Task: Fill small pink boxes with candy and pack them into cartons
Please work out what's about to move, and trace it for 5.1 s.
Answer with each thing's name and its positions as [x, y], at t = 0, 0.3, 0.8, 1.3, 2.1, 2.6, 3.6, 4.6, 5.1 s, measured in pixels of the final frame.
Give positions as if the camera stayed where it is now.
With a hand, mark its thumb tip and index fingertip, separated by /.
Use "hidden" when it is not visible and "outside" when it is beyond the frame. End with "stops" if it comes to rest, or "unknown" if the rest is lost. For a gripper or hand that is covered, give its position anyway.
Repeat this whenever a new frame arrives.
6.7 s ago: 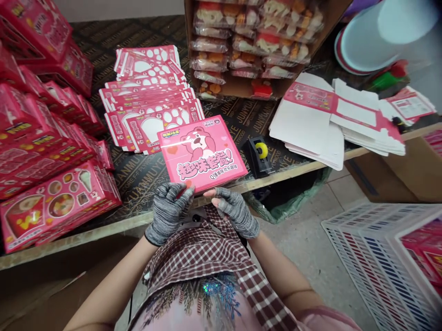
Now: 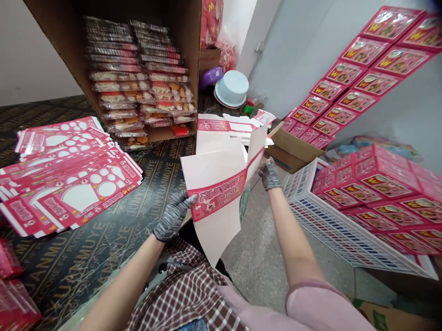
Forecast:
pink bear-print carton: [224, 188] [216, 173] [165, 229] [139, 168] [147, 195] [149, 192] [142, 208] [140, 215] [141, 214]
left hand: [199, 197]/[201, 195] [155, 184]/[150, 178] unknown
right hand: [267, 156]/[258, 154] [267, 133]/[270, 131] [268, 244]/[231, 259] [189, 116]/[211, 37] [124, 214]/[135, 211] unknown

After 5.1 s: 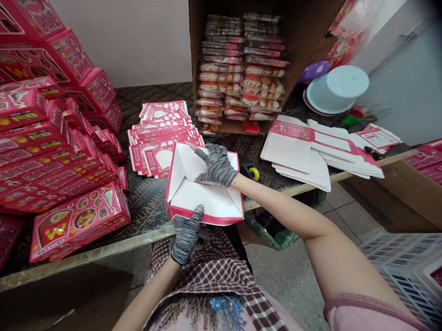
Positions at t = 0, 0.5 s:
right hand: [194, 179]/[193, 145] [200, 186]/[192, 156]

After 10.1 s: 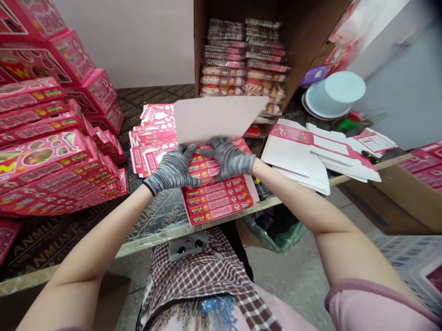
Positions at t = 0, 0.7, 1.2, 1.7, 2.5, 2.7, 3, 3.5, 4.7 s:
pink bear-print carton: [218, 175] [218, 175] [207, 175] [208, 186] [206, 187] [206, 188] [207, 187] [209, 184] [213, 182]
left hand: [200, 185]/[193, 150] [195, 175]/[196, 175] [179, 182]/[193, 179] [176, 171]/[178, 164] [190, 218]/[195, 211] [191, 216]/[192, 209] [191, 221]/[191, 219] [218, 209]/[222, 205] [231, 202]/[236, 202]
right hand: [208, 184]/[195, 153] [218, 168]/[213, 160] [227, 158]/[219, 160] [221, 164]/[215, 162] [228, 212]/[223, 193] [232, 204]/[224, 198] [231, 206]/[226, 201] [245, 201]/[245, 196] [262, 192]/[264, 194]

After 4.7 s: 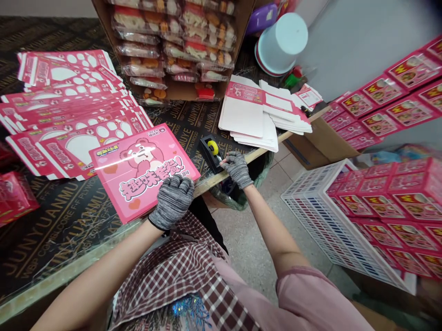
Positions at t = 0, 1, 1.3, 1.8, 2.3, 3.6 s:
left hand: [184, 183]/[191, 182] [177, 190]/[181, 183] [183, 192]/[188, 182] [184, 184]/[188, 182] [184, 184]/[188, 183] [138, 222]/[146, 211]
right hand: [220, 163]/[221, 164] [197, 187]/[191, 191] [194, 187]/[192, 195] [225, 162]/[227, 162] unknown

